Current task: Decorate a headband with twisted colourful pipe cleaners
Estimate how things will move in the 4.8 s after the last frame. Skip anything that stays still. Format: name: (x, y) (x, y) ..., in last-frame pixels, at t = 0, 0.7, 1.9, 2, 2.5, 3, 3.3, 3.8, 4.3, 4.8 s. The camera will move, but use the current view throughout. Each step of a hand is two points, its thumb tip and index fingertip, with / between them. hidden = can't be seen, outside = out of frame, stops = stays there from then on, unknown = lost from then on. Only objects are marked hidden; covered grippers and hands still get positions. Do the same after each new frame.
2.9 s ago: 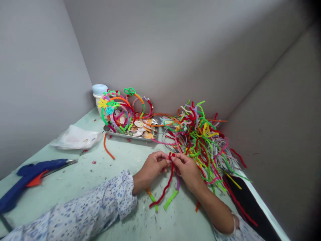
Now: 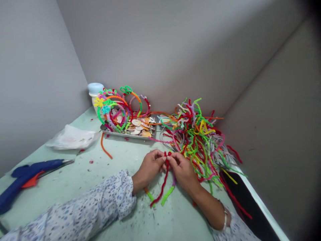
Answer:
right hand: (170, 157)/(169, 162) (168, 158)/(167, 161) (170, 157)/(167, 158) (170, 158)/(167, 158) (173, 154)/(171, 156) (172, 155)/(169, 159) (170, 155)/(169, 161) (172, 153)/(169, 155) stops

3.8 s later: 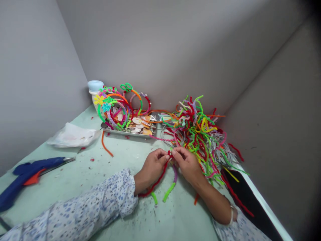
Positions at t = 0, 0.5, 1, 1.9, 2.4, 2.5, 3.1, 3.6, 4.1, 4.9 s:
red pipe cleaner: (164, 173) (165, 173) (168, 173) (168, 172) (173, 169) (173, 169) (173, 175) (180, 157) (181, 147) (168, 149)
right hand: (173, 152)/(171, 153) (172, 153)/(171, 154) (173, 154)/(171, 154) (168, 159)/(167, 162) (172, 157)/(169, 153) (173, 157)/(168, 154) (173, 161)/(167, 158) (173, 158)/(170, 157) (173, 154)/(174, 153) (173, 158)/(170, 154)

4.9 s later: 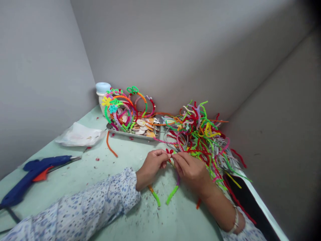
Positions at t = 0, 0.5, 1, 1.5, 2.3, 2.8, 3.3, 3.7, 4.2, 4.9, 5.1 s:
red pipe cleaner: (172, 152) (172, 153) (173, 166) (171, 177) (166, 171) (169, 172) (165, 164) (167, 164) stops
left hand: (171, 155)/(169, 160) (173, 156)/(170, 159) (173, 153)/(170, 156) (173, 156)/(171, 159) (176, 159)/(176, 162) (176, 158)/(175, 161) (178, 158)/(176, 161) (174, 153)/(178, 163) (177, 159)/(178, 162) (175, 158)/(174, 162) (175, 159)/(175, 163)
right hand: (176, 161)/(173, 157) (176, 157)/(174, 160) (175, 153)/(173, 157) (180, 162)/(171, 159) (179, 162)/(177, 165) (180, 159)/(178, 160) (180, 157)/(178, 158) (182, 159)/(180, 158) (181, 158)/(179, 158) (184, 159)/(177, 152) (182, 161)/(176, 156)

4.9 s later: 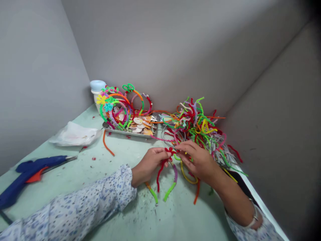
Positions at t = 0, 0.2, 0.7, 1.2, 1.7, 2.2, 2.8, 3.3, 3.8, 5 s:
red pipe cleaner: (164, 163) (164, 163) (171, 155) (164, 162) (165, 164) (171, 157) (169, 152) (170, 153) (165, 161) (166, 157)
right hand: (181, 155)/(174, 149) (179, 157)/(173, 153) (179, 153)/(179, 159) (179, 154)/(177, 149) (178, 159)/(173, 158) (177, 159)/(178, 165) (176, 157)/(175, 154) (175, 155)/(176, 160) (174, 155)/(173, 155) (173, 160)/(171, 161)

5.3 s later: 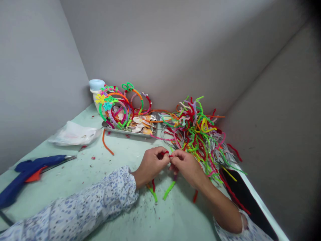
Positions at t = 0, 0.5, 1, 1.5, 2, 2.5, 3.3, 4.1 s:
red pipe cleaner: (167, 155) (168, 172) (168, 172) (168, 173) (168, 172) (168, 171) (169, 171) (169, 166)

